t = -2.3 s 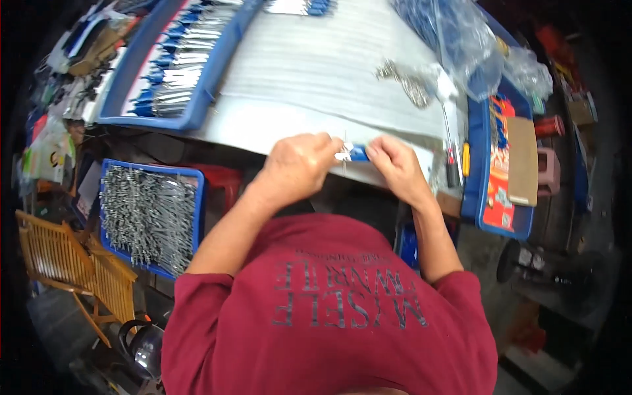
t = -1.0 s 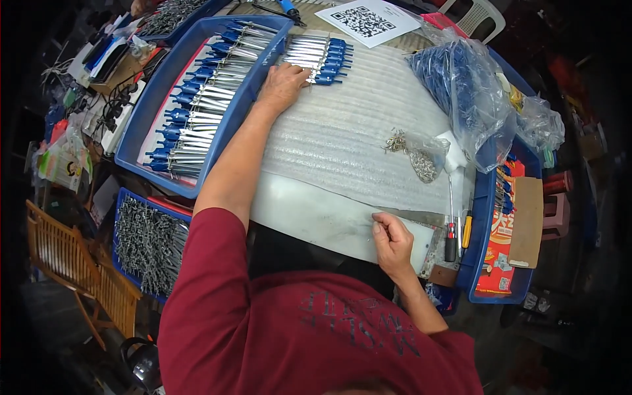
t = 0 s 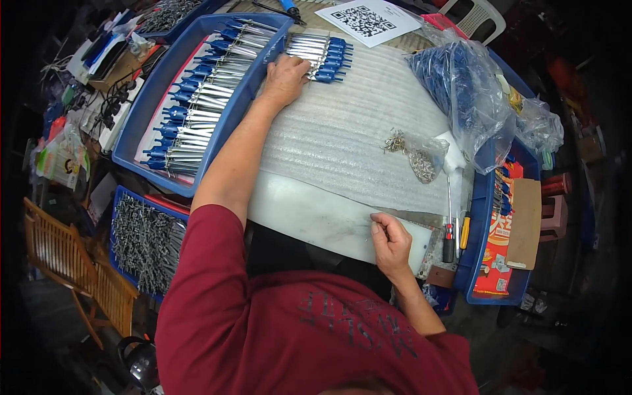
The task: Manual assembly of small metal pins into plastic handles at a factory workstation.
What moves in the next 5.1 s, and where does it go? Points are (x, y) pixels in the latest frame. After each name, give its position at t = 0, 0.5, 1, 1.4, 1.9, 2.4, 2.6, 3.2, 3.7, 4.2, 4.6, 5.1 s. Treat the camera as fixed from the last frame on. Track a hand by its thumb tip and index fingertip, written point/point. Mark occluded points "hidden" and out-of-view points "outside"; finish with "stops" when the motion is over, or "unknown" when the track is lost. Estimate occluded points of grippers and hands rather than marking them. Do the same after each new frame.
metal compass legs with cross screw: hidden hidden hidden hidden hidden hidden (185, 287) (144, 278) (214, 251) (297, 247) (308, 245) (311, 242)
left hand: (305, 78)/(308, 68) (305, 150)/(299, 147) (138, 244)/(137, 247) (167, 263)/(162, 260) (169, 274)/(168, 269) (188, 297)/(180, 279) (186, 295)/(184, 283) (138, 275)/(135, 271) (196, 239)/(201, 234) (286, 225)/(291, 220) (296, 228)/(301, 218) (308, 238)/(313, 229)
right hand: (374, 226)/(374, 217) (380, 221)/(378, 216) (390, 212)/(388, 206) (393, 210)/(392, 202) (395, 209)/(393, 200) (393, 208)/(392, 200) (393, 207)/(391, 200) (393, 207)/(392, 198) (309, 247)/(306, 237) (296, 258)/(298, 257) (308, 253)/(306, 255) (310, 251)/(309, 254)

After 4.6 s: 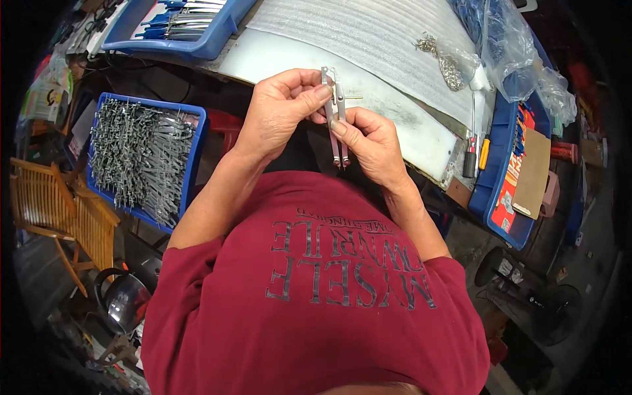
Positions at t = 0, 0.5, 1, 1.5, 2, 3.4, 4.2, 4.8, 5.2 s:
metal compass legs with cross screw: (336, 115) (338, 114) (338, 115) (341, 118) (343, 121) (346, 127) stops
left hand: (327, 88)/(331, 82) (337, 106)/(340, 101) (338, 105)/(340, 103) (342, 110)/(345, 104) (345, 112)/(347, 108) (342, 117)/(347, 115) (344, 120)/(345, 119) (343, 116)/(345, 114) (343, 115)/(345, 114)
right hand: (335, 124)/(328, 131) (335, 124)/(330, 132) (343, 122)/(335, 127) (346, 123)/(339, 130) (348, 124)/(341, 131) (352, 117)/(350, 114) (354, 120)/(352, 120) (354, 116)/(351, 119) (353, 115)/(350, 120)

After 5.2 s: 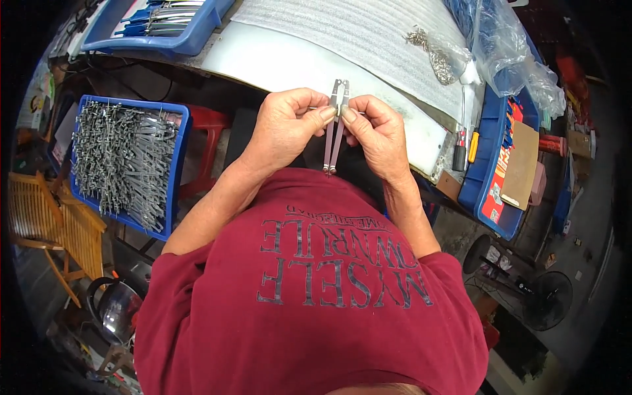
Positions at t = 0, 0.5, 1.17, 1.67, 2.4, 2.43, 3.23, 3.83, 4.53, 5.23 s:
metal compass legs with cross screw: (336, 123) (340, 133) (345, 123) (331, 106) (330, 115) (331, 115) (337, 111) (339, 113) (354, 103) (349, 81)
left hand: (333, 111)/(335, 109) (339, 120)/(339, 122) (347, 118)/(352, 133) (330, 113)/(338, 93) (332, 127)/(336, 103) (331, 127)/(335, 103) (338, 119)/(338, 101) (337, 121)/(340, 103) (350, 111)/(360, 95) (341, 88)/(351, 76)
right hand: (344, 111)/(340, 116) (353, 93)/(349, 97) (367, 91)/(365, 94) (377, 101)/(366, 101) (365, 116)/(364, 110) (365, 116)/(363, 110) (382, 105)/(371, 115) (377, 106)/(371, 113) (387, 102)/(385, 111) (508, 72)/(501, 72)

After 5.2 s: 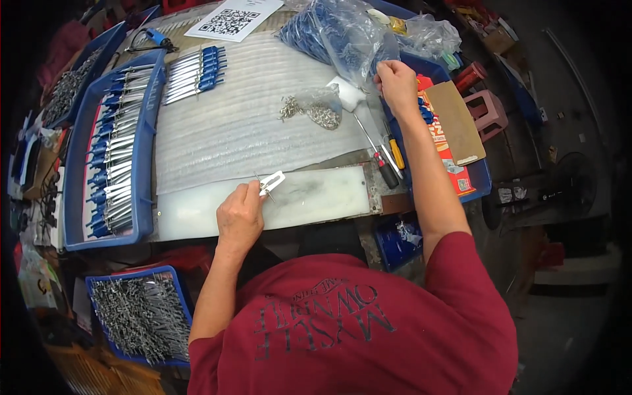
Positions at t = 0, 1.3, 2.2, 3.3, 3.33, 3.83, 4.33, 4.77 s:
metal compass legs with cross screw: (259, 191) (258, 197) (277, 205) (273, 216) (273, 217) (274, 219) (274, 225) (277, 231)
blue plastic compass handle: hidden hidden (349, 152) (316, 187) (316, 187) (304, 199) (300, 208) (299, 216)
left hand: (257, 198)/(257, 186) (259, 204)/(257, 193) (280, 210)/(276, 198) (275, 225)/(270, 211) (276, 224)/(270, 211) (278, 227)/(272, 215) (277, 232)/(271, 220) (281, 238)/(275, 226)
right hand: (375, 66)/(372, 72) (356, 66)/(358, 63) (354, 132)/(350, 138) (330, 168)/(330, 175) (329, 168)/(329, 175) (315, 183)/(316, 191) (312, 191)/(314, 200) (311, 201)/(314, 207)

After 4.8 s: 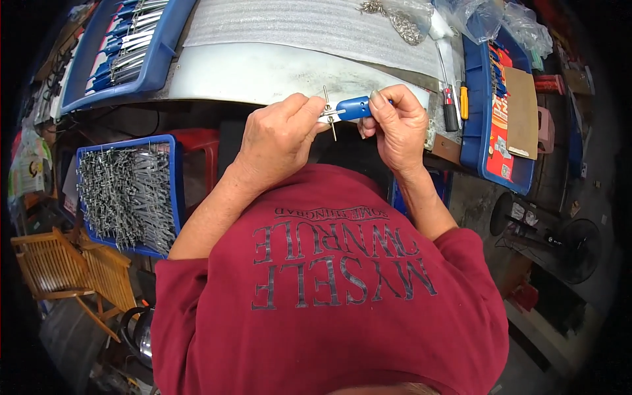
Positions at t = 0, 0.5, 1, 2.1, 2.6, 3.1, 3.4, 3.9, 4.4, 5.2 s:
right hand: (375, 96)/(374, 105) (353, 130)/(353, 96) (354, 128)/(353, 101) (353, 130)/(352, 104) unknown

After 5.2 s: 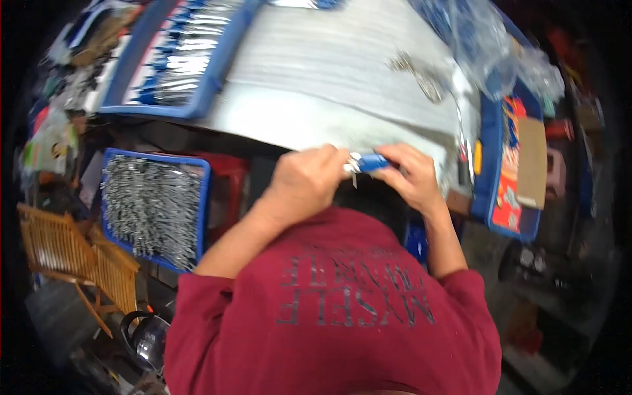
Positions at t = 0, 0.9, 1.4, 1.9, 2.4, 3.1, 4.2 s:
metal compass legs with cross screw: (345, 165) (294, 152) (299, 118) (321, 90) (311, 90) (309, 92) (304, 79)
blue plastic compass handle: (372, 162) (321, 141) (322, 108) (340, 80) (331, 82) (331, 84) (325, 75)
left hand: (344, 172)/(341, 160) (297, 160)/(287, 152) (302, 123)/(300, 114) (321, 95)/(318, 85) (311, 95)/(310, 87) (311, 97)/(310, 87) (303, 89)/(303, 73)

